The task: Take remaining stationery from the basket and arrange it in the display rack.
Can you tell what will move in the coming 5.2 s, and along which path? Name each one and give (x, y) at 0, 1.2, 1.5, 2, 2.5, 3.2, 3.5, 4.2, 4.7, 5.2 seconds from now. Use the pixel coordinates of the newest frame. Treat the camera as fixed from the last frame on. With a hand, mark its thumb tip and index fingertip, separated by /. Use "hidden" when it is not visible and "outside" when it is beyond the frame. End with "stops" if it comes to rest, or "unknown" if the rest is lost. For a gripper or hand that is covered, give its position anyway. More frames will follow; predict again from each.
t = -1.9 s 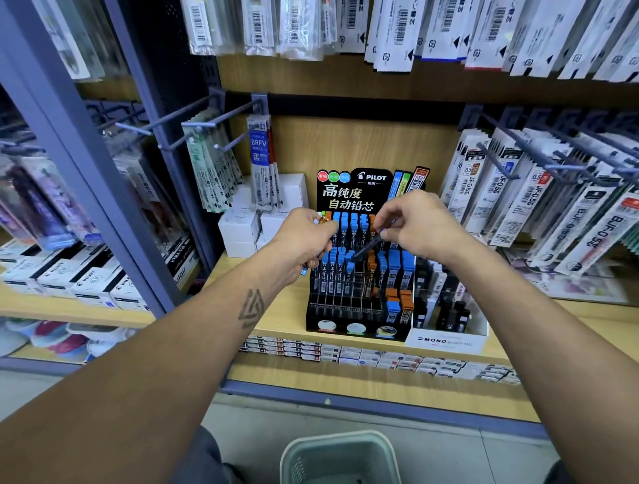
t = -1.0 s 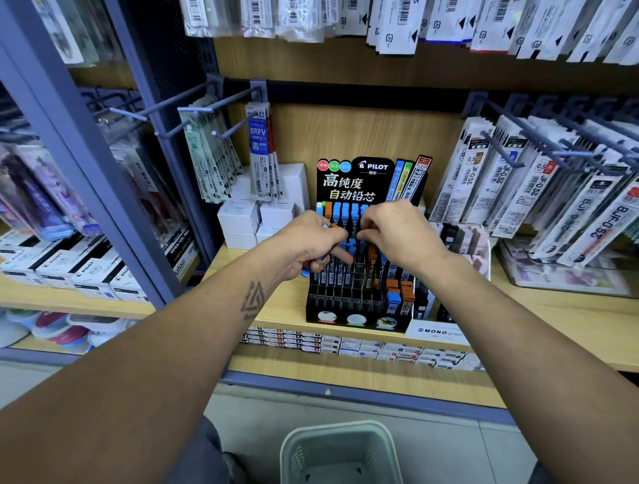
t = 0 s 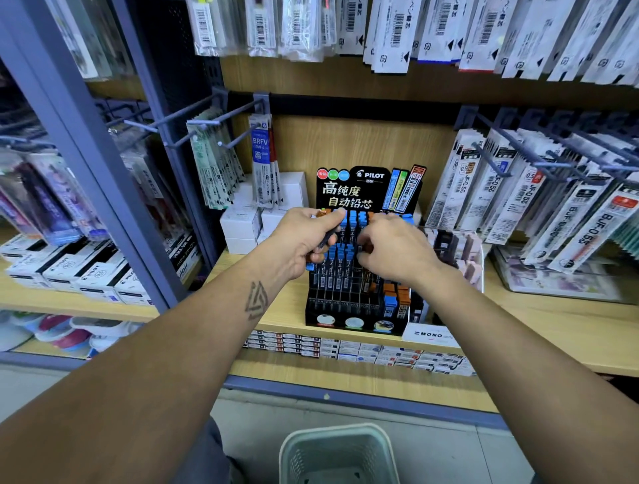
slim blue-capped lead case: (329, 237) (328, 238) (330, 241) (348, 244) (365, 238) (358, 251) (358, 262) hidden hidden hidden
slim blue-capped lead case: hidden hidden hidden hidden hidden hidden hidden (337, 260) (345, 229) (358, 232)
amber lead case with orange cap: hidden hidden hidden hidden hidden hidden hidden (344, 252) (304, 214) hidden
left hand: (344, 209)/(336, 229) (343, 215)/(336, 232) (344, 214)/(339, 236) (346, 233)/(343, 248) (346, 227)/(337, 232) (336, 219)/(334, 230) (335, 227)/(335, 234) (346, 230)/(352, 230) (302, 201)/(307, 197) (349, 228)/(337, 228)
right hand: (363, 251)/(364, 249) (361, 242)/(364, 243) (355, 232)/(362, 239) (365, 235)/(365, 228) (379, 224)/(377, 214) (360, 238)/(358, 236) (365, 240)/(359, 241) (346, 245)/(348, 237) (365, 246)/(354, 235) (379, 231)/(374, 223)

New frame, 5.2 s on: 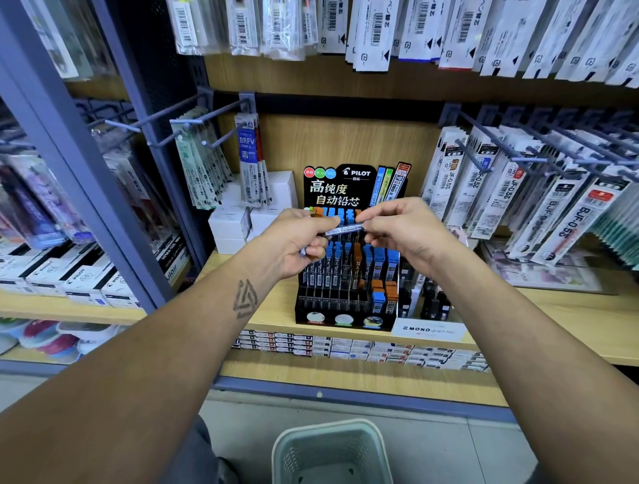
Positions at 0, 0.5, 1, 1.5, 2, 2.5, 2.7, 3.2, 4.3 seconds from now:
slim blue-capped lead case: (345, 230) (357, 248) (349, 254) (348, 260) hidden hidden hidden hidden hidden
amber lead case with orange cap: hidden hidden hidden hidden (330, 230) (347, 240) (349, 238) (353, 236) (322, 236)
pale translucent MONO lead case: hidden hidden (302, 241) (301, 242) (308, 249) (318, 255) (314, 256) (296, 262) hidden
left hand: (337, 226)/(325, 226) (321, 223)/(318, 223) (316, 226)/(323, 229) (316, 225)/(324, 229) (331, 242)/(341, 234) (346, 236)/(363, 239) (340, 237)/(355, 242) (330, 239)/(330, 241) (328, 242)/(320, 241)
right hand: (367, 228)/(361, 220) (369, 228)/(356, 230) (358, 232)/(352, 229) (357, 238)/(350, 238) (347, 221)/(343, 222) (364, 228)/(362, 226) (366, 228)/(363, 224) (373, 227)/(373, 219) (378, 309)/(376, 306)

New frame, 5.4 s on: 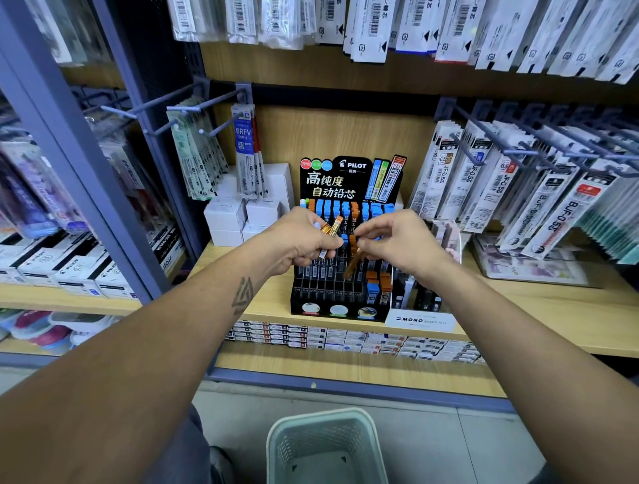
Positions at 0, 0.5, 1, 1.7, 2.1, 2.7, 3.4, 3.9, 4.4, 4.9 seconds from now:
amber lead case with orange cap: (333, 231) (342, 238) (339, 244) hidden hidden hidden (337, 254) (351, 274) (350, 276) (347, 284)
amber lead case with orange cap: (353, 262) (345, 258) (345, 257) (345, 275) (346, 280) hidden hidden hidden hidden hidden
left hand: (339, 245)/(328, 242) (338, 254)/(339, 256) (345, 255)/(352, 269) (336, 283)/(333, 274) (338, 288)/(333, 273) (335, 277)/(337, 259) (322, 261)/(330, 271) (325, 280)/(326, 284) (330, 282)/(339, 278) (330, 284)/(340, 281)
right hand: (362, 245)/(357, 239) (360, 240)/(357, 241) (359, 239)/(351, 229) (349, 265)/(345, 265) (358, 271)/(351, 273) (348, 240)/(343, 241) (357, 253)/(351, 243) (357, 259)/(355, 256) (352, 259)/(350, 259) (352, 269)/(354, 268)

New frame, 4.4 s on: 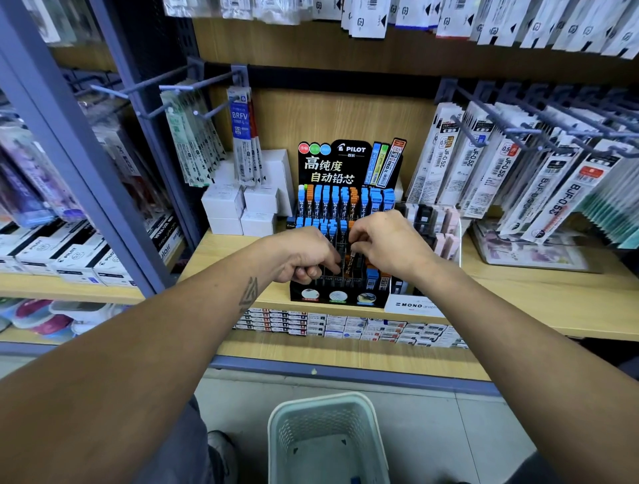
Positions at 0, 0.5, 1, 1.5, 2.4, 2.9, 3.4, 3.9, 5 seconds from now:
pale translucent MONO lead case: hidden hidden (313, 247) (370, 220) (422, 269) (423, 258) (424, 268) (409, 282) (409, 281)
left hand: (330, 268)/(338, 264) (329, 269)/(339, 267) (329, 196)/(342, 250) (356, 216)/(361, 222) (396, 217)/(400, 219) (415, 246)/(415, 245) (393, 236)/(396, 234) (396, 239)/(401, 241) outside
right hand: (352, 244)/(350, 244) (352, 255)/(353, 254) (335, 238)/(326, 231) (389, 220)/(389, 216) (421, 258)/(423, 245) (425, 252)/(421, 231) (435, 261)/(427, 252) (417, 278)/(411, 278) outside

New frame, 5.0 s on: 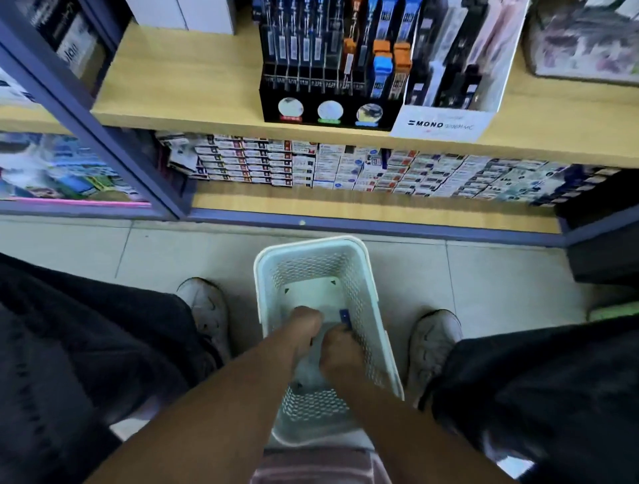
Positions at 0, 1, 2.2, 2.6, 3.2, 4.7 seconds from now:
wide dark blue lead case: (345, 318) (325, 312) outside outside outside (410, 28)
pale translucent MONO lead case: hidden hidden outside outside (378, 26) (376, 12)
left hand: (313, 321)/(321, 328) (321, 314)/(329, 313) outside outside/(309, 1) (376, 42)/(397, 25) (362, 33)/(386, 13)
right hand: (327, 345)/(344, 332) (316, 322)/(316, 322) outside outside outside (420, 22)/(404, 16)

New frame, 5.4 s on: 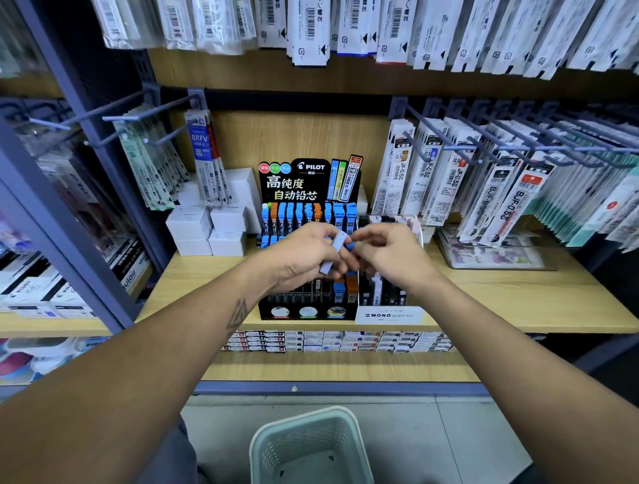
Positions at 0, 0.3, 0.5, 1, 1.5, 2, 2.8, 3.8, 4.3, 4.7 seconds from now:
pale translucent MONO lead case: (333, 252) (365, 254) (381, 244) (396, 249) (388, 283) (380, 287) stops
left hand: (339, 264)/(351, 249) (369, 257)/(378, 256) (374, 258)/(380, 256) (385, 269)/(386, 259) (351, 250)/(365, 253) (352, 253)/(367, 256) (316, 244)/(329, 244) (305, 282)/(314, 268) (373, 253)/(384, 235) (367, 248)/(378, 229)
right hand: (357, 244)/(348, 240) (373, 242)/(372, 238) (394, 241)/(388, 231) (408, 244)/(406, 234) (391, 274)/(386, 267) (387, 278)/(374, 275) (381, 277)/(369, 276) (355, 265)/(344, 265) (420, 251)/(400, 235) (416, 256)/(396, 237)

